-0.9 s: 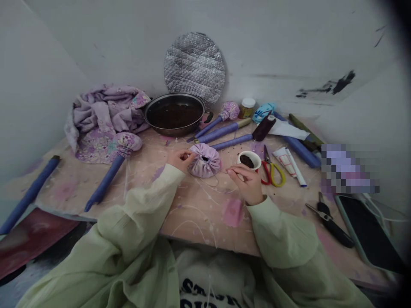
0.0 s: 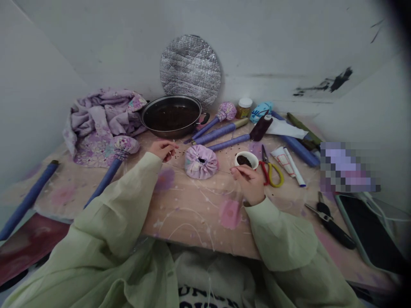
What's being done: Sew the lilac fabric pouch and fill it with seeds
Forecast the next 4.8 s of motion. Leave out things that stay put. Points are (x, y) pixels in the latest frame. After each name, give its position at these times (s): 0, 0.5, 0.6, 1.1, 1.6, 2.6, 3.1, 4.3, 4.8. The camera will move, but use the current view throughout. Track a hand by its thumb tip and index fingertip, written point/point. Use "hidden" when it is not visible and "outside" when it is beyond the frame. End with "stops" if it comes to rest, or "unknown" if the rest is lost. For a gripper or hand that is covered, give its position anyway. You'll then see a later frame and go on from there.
sewing needle with dark thread: (231, 169) (230, 169) (230, 169) (230, 170) (229, 171) (227, 173) (226, 174) (245, 191) (278, 196)
left hand: (176, 147)/(178, 147) (173, 146)/(176, 143) (181, 151)/(185, 147) (200, 169)/(207, 160) (202, 167)/(207, 166) (203, 166)/(204, 164) (204, 168)/(204, 165) (203, 168)/(205, 157) (203, 168)/(205, 157)
right hand: (233, 170)/(230, 172) (233, 170)/(230, 172) (233, 170)/(230, 172) (233, 170)/(230, 172) (231, 171)/(229, 174) (229, 173)/(227, 177) (232, 172)/(228, 177) (247, 186)/(248, 194) (279, 194)/(278, 199)

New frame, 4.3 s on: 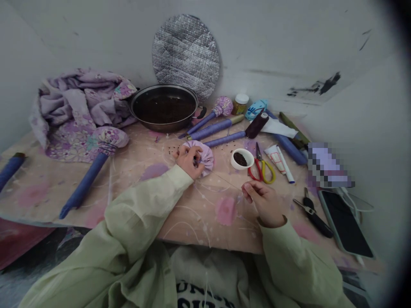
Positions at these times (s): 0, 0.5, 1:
sewing needle with dark thread: (242, 188) (272, 193) (286, 202)
right hand: (244, 183)/(244, 191) (274, 191)/(272, 195) (289, 201)/(287, 205)

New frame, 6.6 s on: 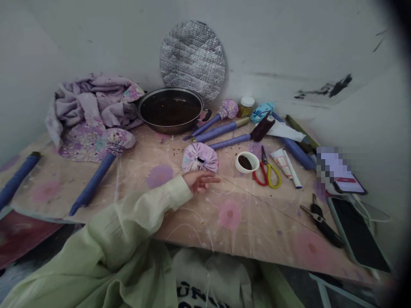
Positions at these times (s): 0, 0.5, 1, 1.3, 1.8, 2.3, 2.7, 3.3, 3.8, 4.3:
sewing needle with dark thread: hidden hidden (205, 163) (200, 166) (201, 168) (200, 168) (200, 169) (226, 160) (232, 168) (233, 171)
left hand: (209, 174)/(214, 175) (204, 172)/(205, 174) unknown

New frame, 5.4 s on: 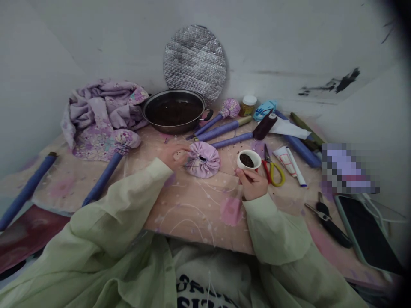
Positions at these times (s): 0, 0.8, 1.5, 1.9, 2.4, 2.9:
left hand: (187, 155)/(190, 153) (205, 162)/(206, 159) (202, 165)/(205, 164) stops

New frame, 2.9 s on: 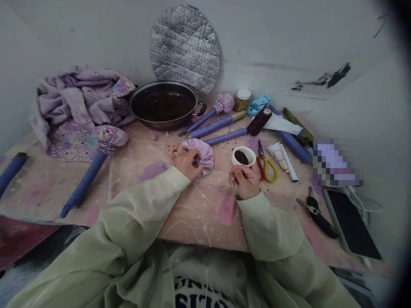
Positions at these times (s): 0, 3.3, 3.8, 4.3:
sewing needle with dark thread: (231, 171) hidden hidden (300, 203)

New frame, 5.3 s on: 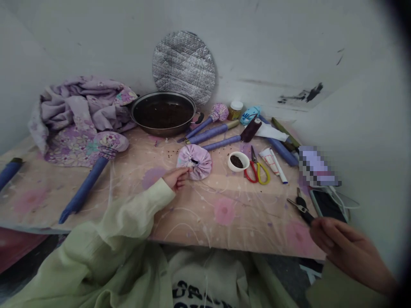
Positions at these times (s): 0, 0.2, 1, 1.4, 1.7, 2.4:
sewing needle with dark thread: (311, 222) (308, 212) (263, 199) hidden hidden hidden
right hand: (319, 223)/(313, 227) (316, 212)/(310, 213) (265, 198)/(262, 202) (259, 174)/(266, 171) (251, 171)/(259, 172) unknown

